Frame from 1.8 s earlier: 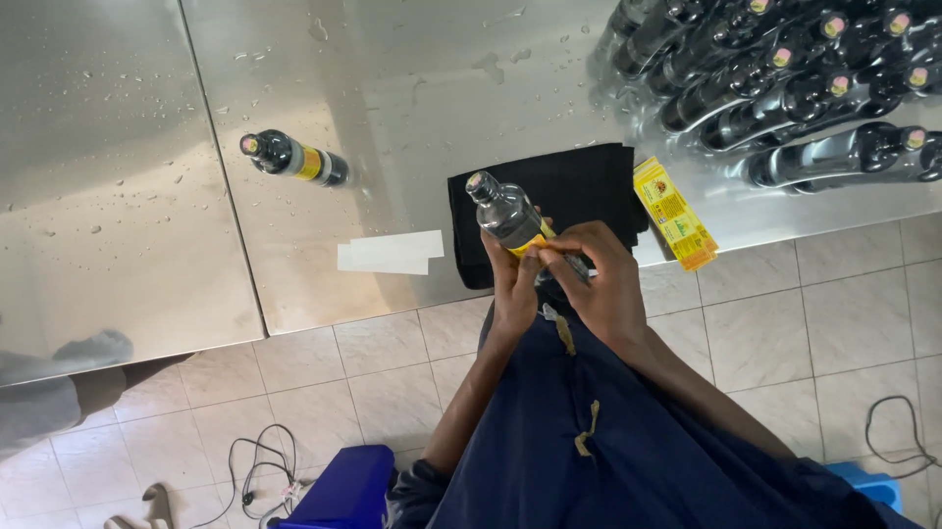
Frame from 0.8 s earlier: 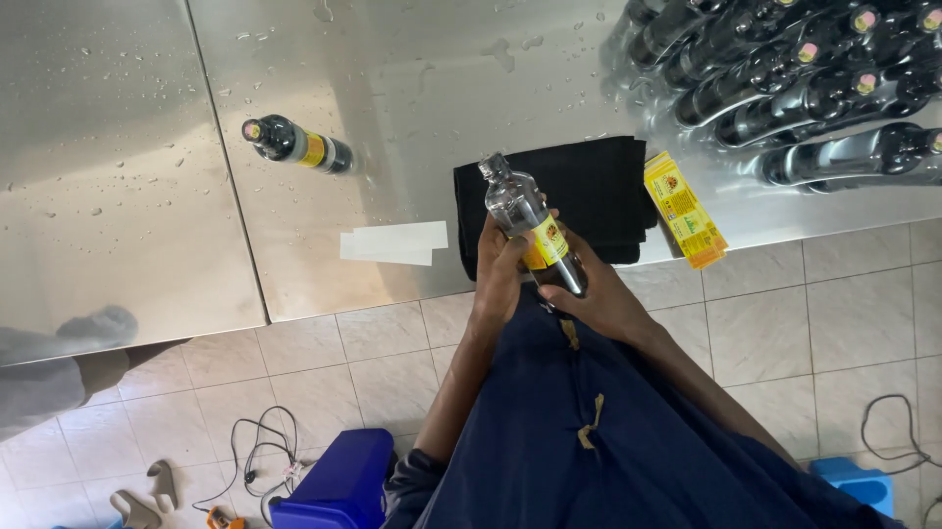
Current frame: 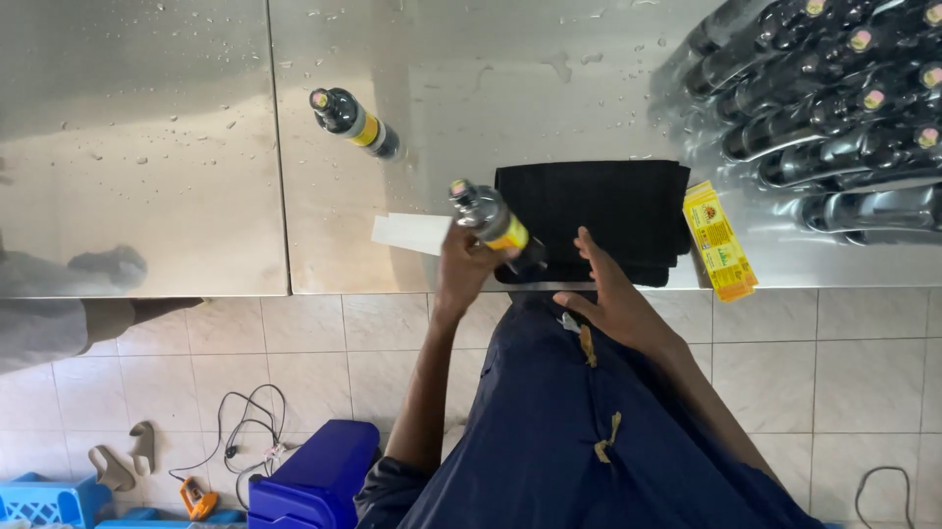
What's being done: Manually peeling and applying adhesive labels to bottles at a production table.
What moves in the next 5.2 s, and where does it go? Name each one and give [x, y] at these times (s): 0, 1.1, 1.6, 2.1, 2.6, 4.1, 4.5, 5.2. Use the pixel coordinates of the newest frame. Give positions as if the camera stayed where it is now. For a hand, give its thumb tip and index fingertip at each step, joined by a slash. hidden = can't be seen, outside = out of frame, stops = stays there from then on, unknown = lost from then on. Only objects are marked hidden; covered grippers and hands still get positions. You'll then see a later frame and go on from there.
dark bottle with yellow label: [497, 229] [340, 100] [347, 91] stops
dark bottle with yellow label: [356, 123] [356, 123] [359, 67] [341, 66] [316, 49] [342, 39] stops
left hand: [520, 250]/[492, 208] [385, 123]/[337, 86] [339, 54]/[313, 32] [335, 73]/[303, 41] [389, 71]/[348, 18] [566, 227]/[557, 200] [567, 223]/[553, 201] [605, 217]/[611, 194]
right hand: [557, 298]/[582, 228] [617, 259]/[622, 220] [626, 263]/[619, 230] [652, 264]/[644, 232] [755, 59]/outside [575, 224]/[596, 204] [632, 222]/[647, 201] [720, 229]/[732, 220]

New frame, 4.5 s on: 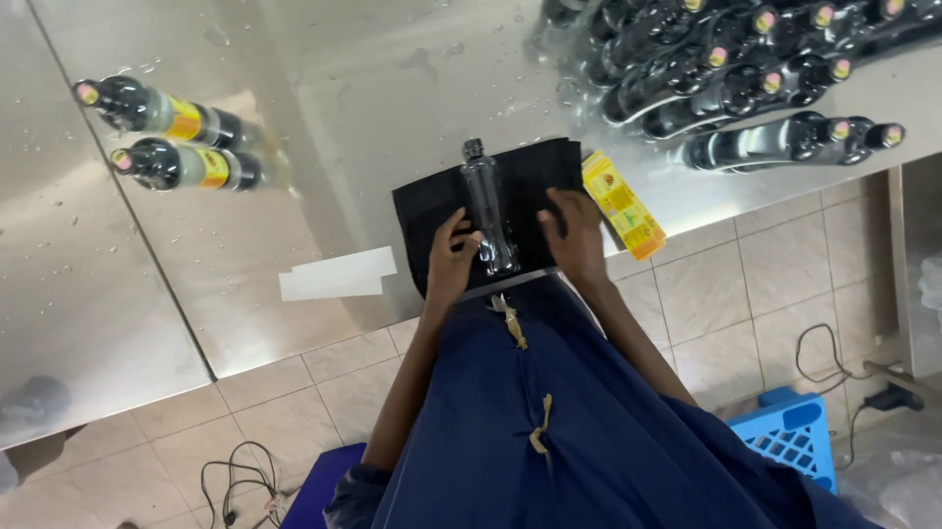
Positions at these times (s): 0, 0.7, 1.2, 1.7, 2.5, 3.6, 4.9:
yellow adhesive label: hidden [616, 198] [532, 237] [528, 249] [498, 235] [543, 212] [459, 238]
white label backing strip: hidden hidden [529, 233] [524, 253] [491, 239] [320, 257] [328, 247]
left hand: [479, 231]/[461, 210] [509, 228]/[509, 203] [526, 230]/[521, 211] [513, 248]/[507, 233] [473, 275]/[479, 241] [301, 263]/[262, 270] [427, 243]/[420, 234]
right hand: [541, 214]/[549, 189] [620, 205]/[628, 194] [518, 251]/[529, 226] [545, 242]/[551, 243] [526, 230]/[531, 224] [566, 217]/[562, 206] [477, 233]/[483, 212]

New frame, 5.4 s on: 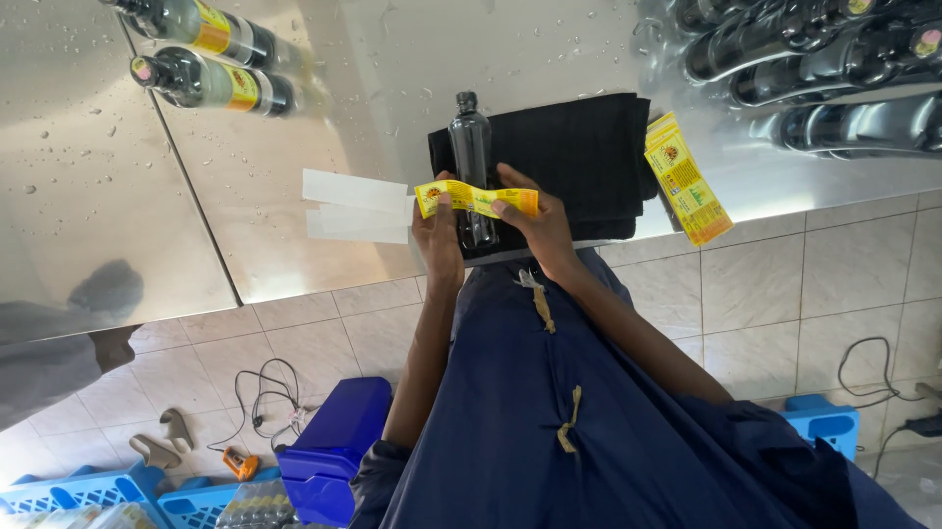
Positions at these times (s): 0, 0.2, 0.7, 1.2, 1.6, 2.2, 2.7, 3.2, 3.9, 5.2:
dark bottle with cap sticker: [474, 169] [474, 169] [474, 169] [474, 169] [474, 169] [474, 169] [474, 169] [474, 169] [474, 169] [538, 205]
yellow adhesive label: [475, 198] [467, 201] [503, 200] [526, 182] [526, 172] [527, 171] [526, 173] [526, 173] [527, 174] [538, 245]
left hand: [445, 196]/[437, 178] [436, 195]/[428, 177] [477, 194]/[474, 179] [491, 183]/[488, 188] [492, 176]/[487, 181] [492, 176]/[488, 179] [491, 179]/[487, 180] [491, 178]/[486, 180] [500, 175]/[495, 184] [501, 266]/[491, 238]
right hand: [490, 204]/[493, 178] [482, 209]/[490, 172] [508, 212]/[525, 166] [543, 178]/[548, 176] [542, 166]/[548, 168] [544, 167]/[547, 168] [544, 169]/[547, 170] [543, 169]/[546, 171] [536, 168]/[543, 167] [505, 273]/[510, 223]

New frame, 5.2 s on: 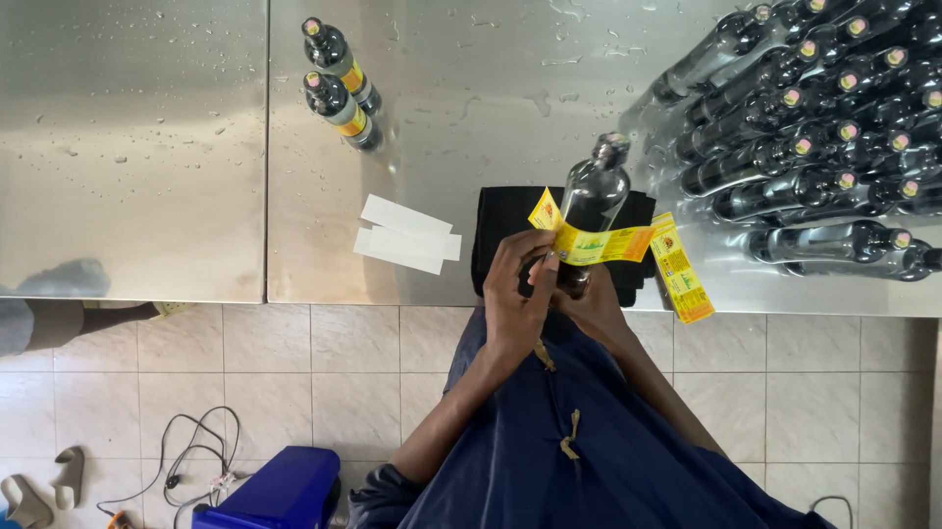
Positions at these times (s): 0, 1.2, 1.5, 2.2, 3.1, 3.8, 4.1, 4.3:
dark bottle with cap sticker: [590, 215] [499, 245] [498, 244] [514, 232] [509, 228] [503, 232] [505, 230] [506, 224]
yellow adhesive label: [586, 244] [515, 260] [514, 256] [529, 243] [524, 235] stops
left hand: [552, 258]/[550, 233] [494, 262]/[470, 221] [509, 254]/[458, 213] [531, 239]/[461, 196] [525, 232]/[480, 200] [514, 222]/[482, 195] [550, 239]/[521, 217] [567, 250]/[535, 221]
right hand: [536, 292]/[544, 254] [511, 311]/[537, 263] [512, 303]/[537, 264] [530, 287]/[561, 240] [545, 274]/[563, 234] [542, 266]/[553, 233] [548, 260]/[559, 234] [539, 273]/[570, 225]

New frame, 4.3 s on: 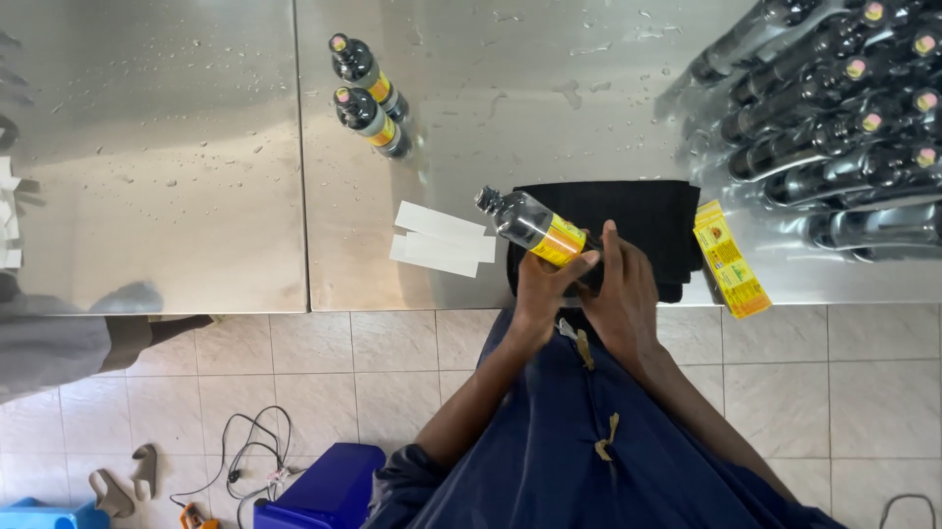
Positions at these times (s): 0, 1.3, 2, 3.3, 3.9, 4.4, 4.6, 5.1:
dark bottle with cap sticker: [542, 234] [392, 58] [426, 41] stops
dark bottle with cap sticker: [745, 40] [745, 40] [747, 35] [590, 238] stops
yellow adhesive label: [559, 241] [401, 83] [407, 40] stops
left hand: [606, 256]/[570, 227] [425, 78]/[340, 88] [489, 179]/[413, 152] [534, 215]/[540, 187] [541, 216]/[546, 187] [542, 216]/[551, 193] [543, 216]/[551, 193] [537, 217]/[543, 191]
right hand: [576, 278]/[607, 228] [632, 285]/[657, 233] [724, 49]/[770, 11] [609, 195]/[620, 189] [631, 301]/[631, 266] [635, 266]/[630, 269] [650, 259]/[651, 249] [725, 272]/[723, 266]

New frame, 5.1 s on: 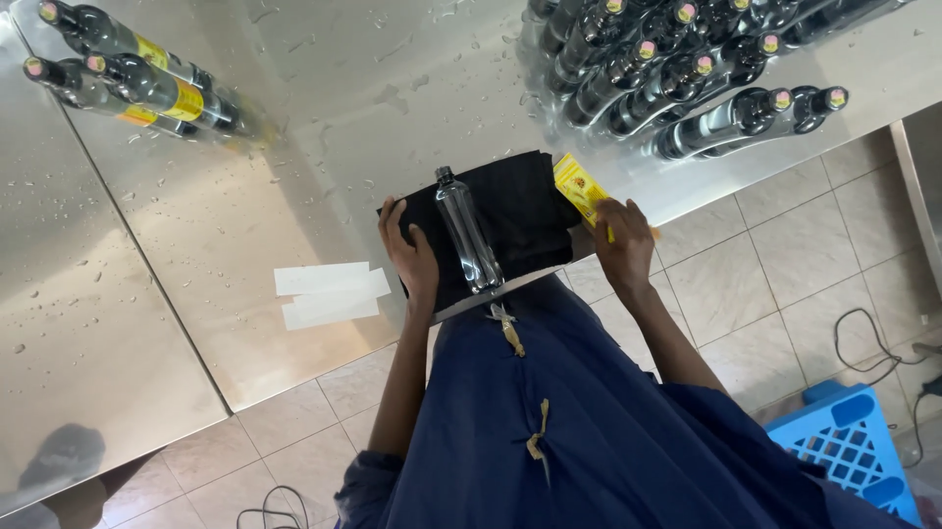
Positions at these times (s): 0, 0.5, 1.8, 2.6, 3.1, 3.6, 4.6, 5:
yellow adhesive label: [592, 197] [508, 239] [497, 253] [487, 230] [468, 262] [509, 218] [458, 246] [470, 240]
white label backing strip: hidden [502, 238] [487, 255] [459, 277] [441, 292] [339, 287] [317, 288] [317, 288]
left hand: [409, 228]/[402, 202] [486, 247]/[471, 222] [448, 260]/[441, 238] [460, 290]/[451, 251] [418, 297]/[429, 264] [281, 306]/[289, 299] [426, 269]/[423, 259] [439, 246]/[439, 257]
right hand: [599, 213]/[595, 208] [500, 260]/[507, 219] [539, 238]/[540, 238] [449, 285]/[444, 278] [430, 301]/[423, 287] [552, 211]/[551, 210] [496, 239]/[484, 245] [483, 230]/[494, 233]

